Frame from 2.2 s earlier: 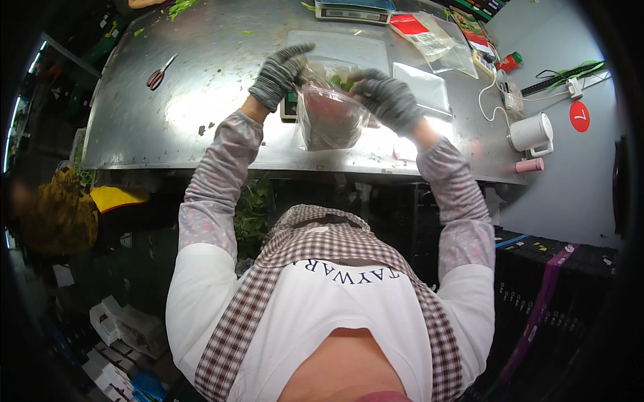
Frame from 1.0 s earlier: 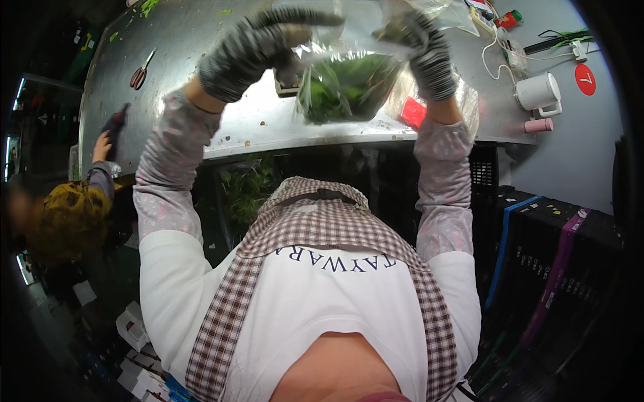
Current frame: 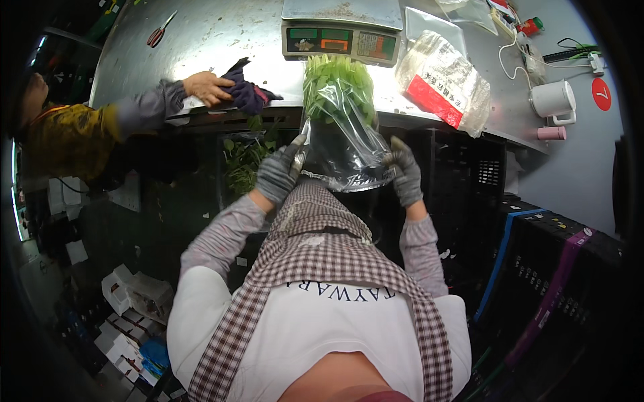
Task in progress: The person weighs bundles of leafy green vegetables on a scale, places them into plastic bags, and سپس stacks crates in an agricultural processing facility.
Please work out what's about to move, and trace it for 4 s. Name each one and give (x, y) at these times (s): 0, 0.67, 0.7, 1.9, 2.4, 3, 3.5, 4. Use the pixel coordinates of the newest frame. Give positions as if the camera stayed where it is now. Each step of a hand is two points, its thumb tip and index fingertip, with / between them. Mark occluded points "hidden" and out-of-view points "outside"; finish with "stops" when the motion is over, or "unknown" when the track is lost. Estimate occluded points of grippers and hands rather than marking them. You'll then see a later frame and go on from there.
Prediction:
clear bag of leafy greens: (340, 111) (326, 128) (325, 128) (337, 112) (336, 33) (335, 64) (339, 69) (337, 54)
left hand: (298, 159)/(301, 137) (302, 170)/(302, 175) (302, 171)/(303, 176) (306, 139)/(309, 130) (282, 19)/(286, 14) (284, 107)/(285, 110) (298, 72)/(295, 83) (296, 92)/(302, 74)
right hand: (393, 161)/(391, 148) (332, 178)/(332, 170) (318, 180)/(318, 171) (381, 143)/(382, 134) (412, 40)/(410, 38) (383, 124)/(383, 128) (375, 78)/(375, 84) (373, 105)/(370, 88)

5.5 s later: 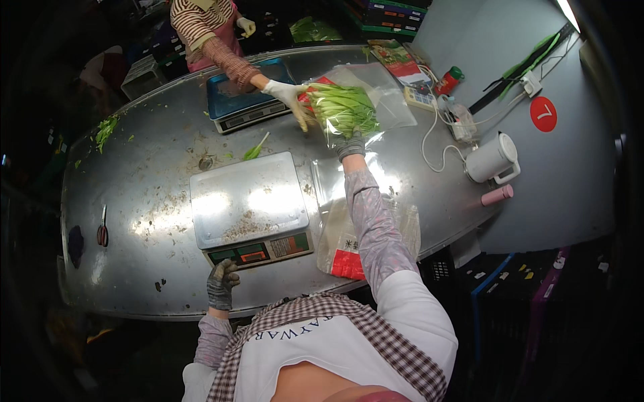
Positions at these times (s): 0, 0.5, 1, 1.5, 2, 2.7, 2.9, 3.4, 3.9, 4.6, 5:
clear bag of leafy greens: (344, 109) (324, 9) (324, 9) hidden hidden hidden hidden hidden hidden hidden hidden
printed plastic rice bag with red band: (357, 241) (357, 241) (357, 241) (357, 241) (357, 241) (357, 241) (357, 241) (357, 241) (357, 241) (374, 225) (384, 219)
left hand: (220, 266)/(231, 261) (226, 261)/(232, 260) (249, 270)/(257, 269) (278, 285)/(286, 285) (300, 290)/(305, 290) (285, 284)/(288, 284) (234, 272)/(231, 267) (251, 282)/(238, 274) (270, 288)/(256, 276) (314, 280)/(310, 267) (323, 213)/(308, 207)
right hand: (355, 126)/(346, 121) (345, 119)/(339, 115) (374, 234)/(371, 230) (399, 286)/(399, 283) (407, 253)/(409, 251) (418, 237)/(423, 235) (422, 236)/(433, 228) (415, 227)/(426, 220) (343, 275)/(347, 259) (398, 241)/(416, 230) (433, 224)/(434, 221)

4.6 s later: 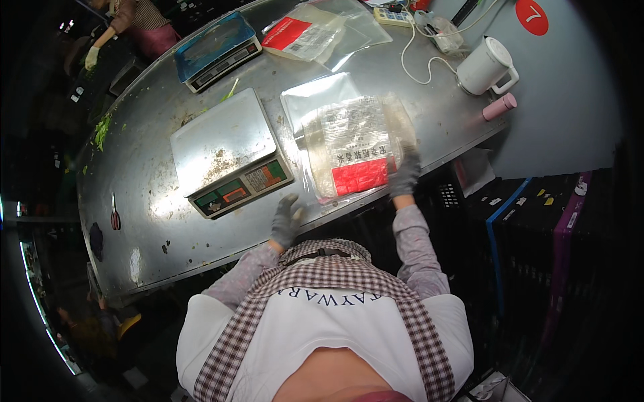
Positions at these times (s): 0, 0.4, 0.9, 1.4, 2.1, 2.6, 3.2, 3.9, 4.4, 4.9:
printed plastic rice bag with red band: (357, 146) (372, 139) (443, 115) (438, 127) stops
stack of clear plastic bags with pink seal strip: hidden (348, 161) (348, 161) (348, 161) (337, 164) (334, 158) (348, 166) stops
black plastic crate with orange sticker: (433, 231) (433, 231) (433, 231) (433, 231) (433, 231) (433, 231) (433, 231) (426, 262) (449, 338) (430, 384)
left hand: (298, 211)/(291, 196) (306, 143)/(291, 140) (304, 141)/(290, 142) (303, 143)/(294, 145) (304, 138)/(299, 144) (299, 132)/(300, 138) (302, 143)/(295, 137) (384, 262)/(382, 267) (400, 325)/(400, 325) (396, 356)/(393, 357)
right hand: (386, 160)/(403, 145) (426, 139)/(428, 136) (456, 157)/(457, 156) (386, 120)/(397, 116) (368, 127)/(374, 124) (361, 129)/(368, 120) (411, 233)/(419, 227) (447, 301)/(444, 300) (446, 390)/(450, 388) outside

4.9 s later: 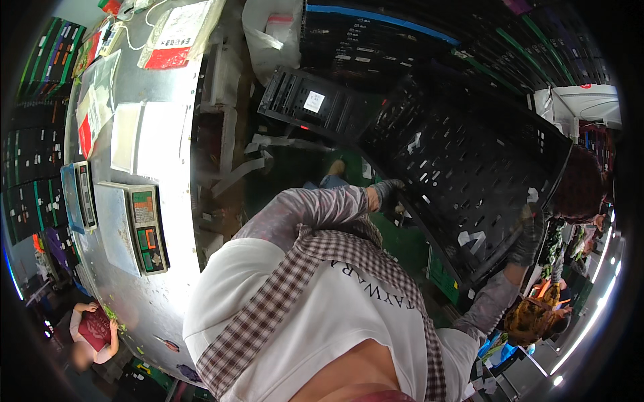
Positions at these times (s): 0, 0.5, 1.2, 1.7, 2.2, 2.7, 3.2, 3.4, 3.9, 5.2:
black plastic crate with orange sticker: (468, 171) (460, 138) (414, 112) (394, 101) (383, 93) (382, 92) (379, 92) (379, 91) (374, 88) (380, 81)
black plastic crate with white label: (317, 106) (317, 106) (317, 106) (312, 97) (309, 86) (310, 87) (310, 89) (307, 95) (284, 88) (327, 97)
left hand: (405, 184)/(406, 188) (390, 158)/(393, 160) (350, 141)/(351, 146) (298, 114)/(297, 113) (303, 109)/(299, 103) (293, 109)/(294, 109) (276, 108)/(276, 108) (268, 117)/(271, 116) (261, 122)/(265, 117) (321, 139)/(331, 144)
right hand: (527, 213)/(531, 206) (473, 127)/(469, 125) (399, 110)/(399, 110) (374, 108)/(377, 104) (365, 98)/(373, 99) (366, 96)/(370, 99) (365, 93)/(372, 97) (367, 94)/(372, 101) (365, 91)/(366, 97) (348, 95)/(369, 90)

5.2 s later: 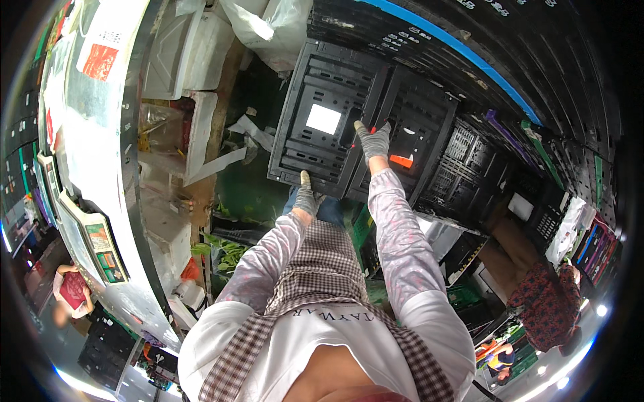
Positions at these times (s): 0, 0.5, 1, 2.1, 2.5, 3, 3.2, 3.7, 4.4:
black plastic crate with orange sticker: (408, 141) (419, 152) (419, 150) (427, 150) stops
black plastic crate with white label: (327, 119) (340, 124) (340, 127) (354, 117) (355, 123) stops
left hand: (304, 173)/(317, 176) (316, 183)/(327, 184) (337, 178)/(340, 186) (316, 194)/(320, 188) (304, 195)/(310, 194) (320, 207)/(326, 208) (319, 207)/(325, 209) (303, 202)/(310, 203) (273, 213)/(280, 210)
right hand: (357, 124)/(389, 121) (371, 133)/(399, 129) (382, 129)/(410, 130) (405, 115)/(427, 114) (411, 117)/(431, 117) (414, 117)/(430, 118) (419, 120)/(432, 120) (408, 124)/(426, 124) (415, 125)/(431, 126)

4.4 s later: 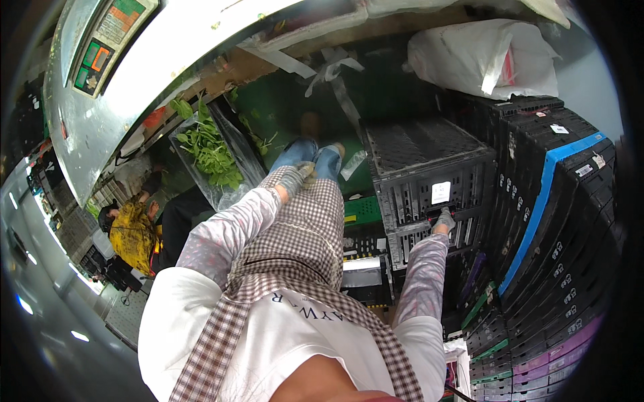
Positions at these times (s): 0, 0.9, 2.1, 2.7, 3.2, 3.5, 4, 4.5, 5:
left hand: (313, 166)/(317, 167) (307, 208)/(310, 208) (296, 186)/(298, 187) (289, 186)/(293, 184) (254, 172)/(257, 166) (243, 166)/(246, 158) (252, 129)/(259, 116) (269, 29)/outside unknown
right hand: (443, 208)/(447, 218) (457, 205)/(456, 209) (450, 201)/(452, 213) (443, 206)/(447, 221) (435, 210)/(444, 221) (419, 190)/(425, 190) (420, 117)/(426, 123) outside unknown

